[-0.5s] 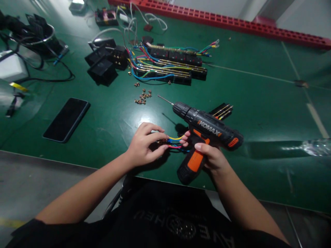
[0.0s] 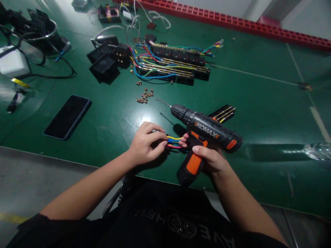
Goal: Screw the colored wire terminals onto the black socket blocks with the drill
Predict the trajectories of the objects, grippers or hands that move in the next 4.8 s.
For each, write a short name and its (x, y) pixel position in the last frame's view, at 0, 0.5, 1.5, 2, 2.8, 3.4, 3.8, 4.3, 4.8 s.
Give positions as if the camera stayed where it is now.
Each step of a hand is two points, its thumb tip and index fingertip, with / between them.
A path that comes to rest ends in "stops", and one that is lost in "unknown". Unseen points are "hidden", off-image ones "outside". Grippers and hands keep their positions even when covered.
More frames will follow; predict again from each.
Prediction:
black and orange cordless drill: (203, 134) (203, 134) (232, 146) (253, 155) (236, 143) (227, 130) (214, 129) (229, 136) (255, 150)
black strip with brass rails and colored wires: (219, 116) (219, 117) (203, 125) (203, 125) (203, 125) (203, 125) (188, 136) (208, 123) (208, 123)
left hand: (166, 141)/(168, 140) (165, 141)/(167, 140) (160, 148)/(160, 132) (162, 149)/(162, 134) (159, 136)/(163, 132) (159, 135)/(164, 138) (157, 133)/(162, 139) (158, 153)/(160, 131) (156, 147)/(157, 130)

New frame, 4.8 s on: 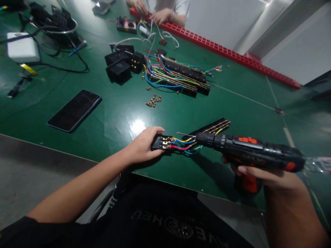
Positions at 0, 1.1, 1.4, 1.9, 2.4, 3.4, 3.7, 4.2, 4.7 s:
black and orange cordless drill: (249, 155) (244, 163) (239, 168) (238, 167) (233, 163) (231, 164) stops
black socket block with brass terminals: (161, 143) (164, 143) (163, 143) (162, 144) (164, 145) (164, 145) (164, 145) (164, 149) (165, 148)
left hand: (162, 148)/(164, 132) (165, 149)/(168, 134) (165, 148)/(167, 134) (173, 137)/(175, 136) (178, 141)/(172, 142) (183, 132)/(177, 134) (181, 124)/(177, 124) (176, 139)/(169, 140) (176, 134)/(173, 134)
right hand: (239, 167)/(233, 158) (235, 177)/(225, 165) (232, 180)/(223, 168) (236, 179)/(220, 166) (230, 172)/(216, 162) (228, 172)/(215, 163) (229, 173)/(215, 162) stops

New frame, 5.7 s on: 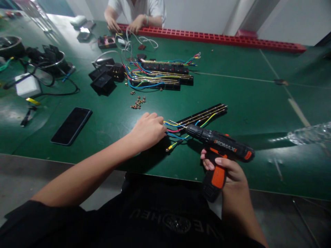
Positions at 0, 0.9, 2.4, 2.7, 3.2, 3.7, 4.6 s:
black and orange cordless drill: (219, 149) (228, 146) (221, 147) (220, 147) (223, 145) (214, 141) (202, 139)
black socket block with brass terminals: (154, 145) (156, 141) (149, 141) (149, 141) (149, 141) (152, 141) (145, 140)
left hand: (164, 134)/(159, 134) (167, 131)/(164, 131) (162, 129)/(163, 130) (163, 130)/(164, 129) (158, 126)/(157, 126) (157, 145)/(156, 132) (135, 152)/(132, 137)
right hand: (215, 160)/(204, 152) (222, 155)/(212, 147) (217, 155)/(206, 149) (217, 155)/(206, 149) (221, 155)/(210, 146) (206, 149)/(200, 141) (188, 139)/(190, 133)

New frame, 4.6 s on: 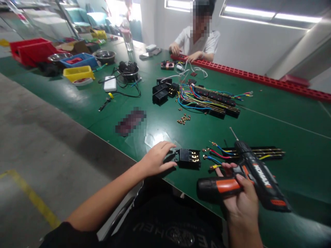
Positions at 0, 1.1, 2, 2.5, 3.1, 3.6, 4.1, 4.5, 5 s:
black and orange cordless drill: (253, 179) (247, 175) (247, 174) (246, 173) (245, 171) stops
left hand: (176, 164)/(176, 148) (131, 134)/(123, 125) (130, 135)/(117, 123) (128, 133)/(117, 122) (129, 133)/(122, 124) stops

